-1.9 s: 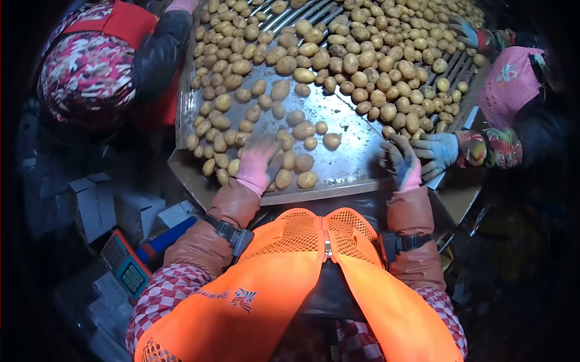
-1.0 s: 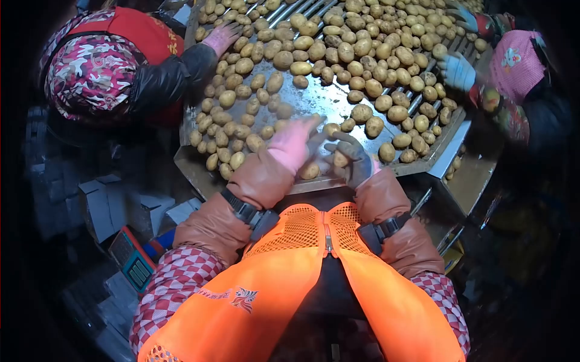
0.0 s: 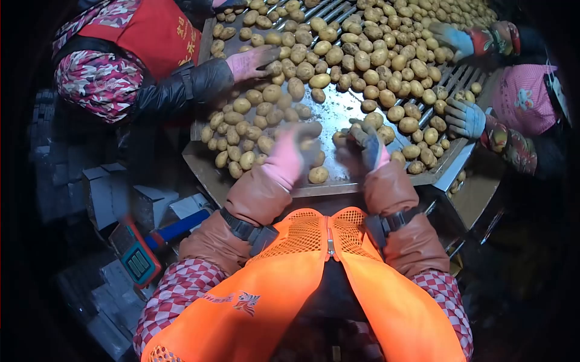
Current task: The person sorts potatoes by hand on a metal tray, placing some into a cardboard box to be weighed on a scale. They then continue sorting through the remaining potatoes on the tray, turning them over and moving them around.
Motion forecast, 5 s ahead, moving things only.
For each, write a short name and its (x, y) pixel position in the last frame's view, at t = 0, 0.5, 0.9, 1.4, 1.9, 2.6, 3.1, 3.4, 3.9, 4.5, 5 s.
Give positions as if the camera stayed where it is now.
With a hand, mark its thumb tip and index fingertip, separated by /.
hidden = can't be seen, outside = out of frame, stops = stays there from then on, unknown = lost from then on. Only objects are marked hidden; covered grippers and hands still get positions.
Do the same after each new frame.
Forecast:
handful of small potatoes: (343, 138) (353, 157) (363, 156) hidden hidden hidden hidden hidden hidden hidden hidden
large brownish potato: hidden hidden (400, 148) (400, 148) (401, 149) (370, 172) hidden hidden hidden hidden hidden
left hand: (318, 145)/(317, 131) (289, 141)/(283, 120) (293, 101)/(294, 82) (290, 94)/(289, 76) (291, 98)/(292, 87) (367, 174)/(377, 149) (302, 146)/(301, 121) (281, 144)/(279, 126) (352, 138)/(356, 116) (266, 154)/(260, 135) (268, 150)/(262, 130)
right hand: (356, 131)/(350, 122) (367, 139)/(350, 129) (382, 143)/(363, 132) (428, 197)/(437, 185) (415, 149)/(401, 136) (400, 150)/(378, 136) (443, 147)/(455, 135) (392, 102)/(396, 87) (426, 130)/(411, 119) (404, 103)/(405, 84) (428, 112)/(421, 95)

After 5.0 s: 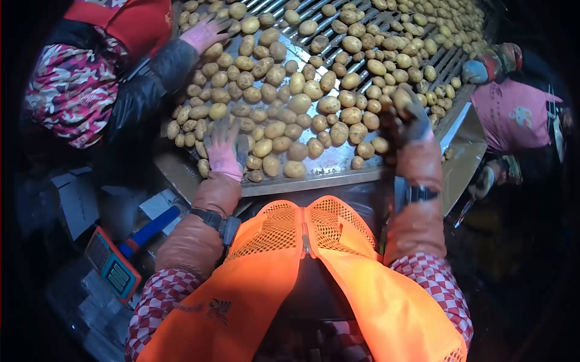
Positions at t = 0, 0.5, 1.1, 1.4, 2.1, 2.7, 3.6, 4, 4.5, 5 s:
smooth yellow potato: hidden hidden (359, 132) (416, 154) hidden hidden hidden hidden hidden hidden
left hand: (245, 140)/(239, 119) (306, 112)/(314, 93) (320, 110)/(308, 95) (242, 99)/(233, 90) (245, 161)/(239, 142) (217, 113)/(209, 106) (195, 133)/(194, 117) (274, 76)/(277, 61) (273, 89)/(264, 76) (240, 145)/(237, 127)
right hand: (412, 102)/(404, 86) (339, 142)/(337, 122) (376, 136)/(355, 121) (422, 152)/(408, 138) (334, 127)/(332, 104) (342, 126)/(339, 121) (305, 124)/(302, 97) (303, 142)/(293, 123) (308, 126)/(300, 123) (433, 154)/(423, 144)

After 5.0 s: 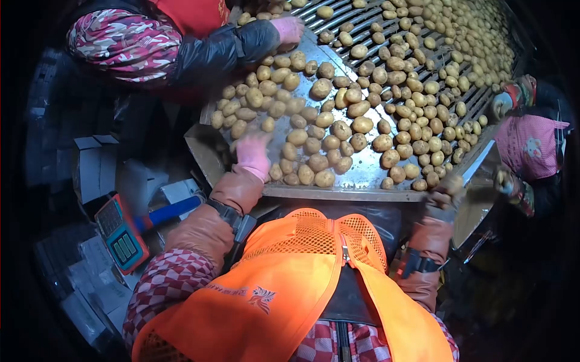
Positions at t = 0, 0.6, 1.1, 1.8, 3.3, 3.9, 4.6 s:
round tan potato: (321, 89) (326, 100) (402, 168) hidden hidden hidden hidden
left hand: (282, 146)/(282, 129) (324, 93)/(331, 94) (285, 103)/(283, 97) (283, 128)/(286, 117) (263, 129)/(266, 110) (282, 89)/(278, 82) (325, 98)/(324, 88)
right hand: (459, 184)/(451, 173) (371, 157)/(364, 146) (410, 170)/(404, 162) (373, 159)/(371, 149) (378, 154)/(381, 127) (365, 153)/(360, 138) (469, 201)/(468, 190)

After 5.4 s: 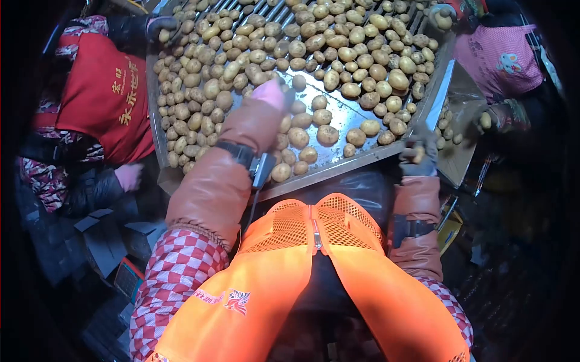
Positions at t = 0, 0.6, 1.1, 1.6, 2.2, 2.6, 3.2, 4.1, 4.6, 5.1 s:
pale oval potato: (417, 154) (450, 199) hidden hidden hidden hidden (436, 204) hidden hidden hidden
left hand: (292, 92)/(282, 83) (250, 143)/(246, 127) (261, 162)/(251, 141) (304, 146)/(299, 117) (222, 142)/(219, 135) (241, 133)/(228, 125) (239, 137)/(222, 129) (229, 112)/(216, 95) (222, 154)/(213, 141) (208, 152)/(199, 137)
right hand: (427, 135)/(416, 122) (457, 198)/(447, 188) (437, 193)/(441, 188) (430, 221)/(435, 215) (416, 191)/(418, 186) (413, 177)/(417, 171) (439, 202)/(437, 190) (335, 124)/(347, 101) (336, 122)/(348, 100) (336, 108)/(344, 88)

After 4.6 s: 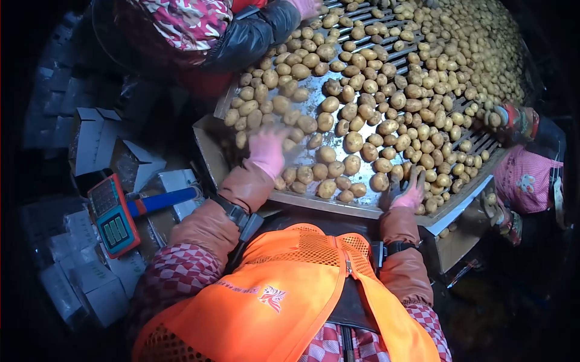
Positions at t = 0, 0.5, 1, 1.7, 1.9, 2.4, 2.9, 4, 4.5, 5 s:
round yellow potato: hidden hidden hidden hidden (331, 108) (387, 157) (404, 179) (403, 232) hidden hidden
left hand: (295, 145)/(293, 128) (279, 133)/(279, 115) (300, 104)/(299, 93) (314, 91)/(315, 75) (335, 119)/(336, 99) (298, 78)/(300, 68) (309, 94)/(304, 85) (363, 193)/(374, 175) (290, 139)/(289, 128) (283, 140)/(290, 123)
right hand: (395, 177)/(414, 166) (406, 167)/(420, 156) (326, 159)/(324, 150) (456, 224)/(452, 213) (399, 168)/(396, 153) (378, 165)/(387, 138) (414, 184)/(407, 162) (414, 222)/(403, 220) (417, 277)/(415, 275) (420, 206)/(436, 197)

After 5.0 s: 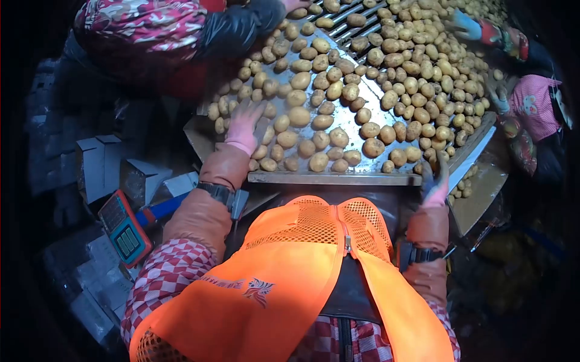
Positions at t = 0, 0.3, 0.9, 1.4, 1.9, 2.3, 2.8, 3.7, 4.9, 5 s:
oval golden potato: hidden hidden (306, 114) (353, 140) (441, 182) hidden hidden hidden hidden hidden
yellow potato: hidden hidden hidden (311, 86) (442, 158) hidden hidden hidden hidden hidden
left hand: (263, 121)/(266, 103) (249, 142)/(254, 124) (303, 116)/(299, 101) (304, 76)/(308, 66) (287, 66)/(287, 55) (356, 138)/(352, 123) (345, 150)/(343, 136) (259, 115)/(257, 106) (275, 96)/(278, 88) (268, 102)/(271, 94)
right hand: (421, 165)/(437, 152) (344, 147)/(354, 120) (339, 125)/(338, 109) (350, 117)/(338, 106) (454, 159)/(444, 146) (387, 141)/(384, 134) (357, 127)/(352, 133) (413, 141)/(415, 132) (327, 150)/(328, 126) (339, 144)/(340, 125)

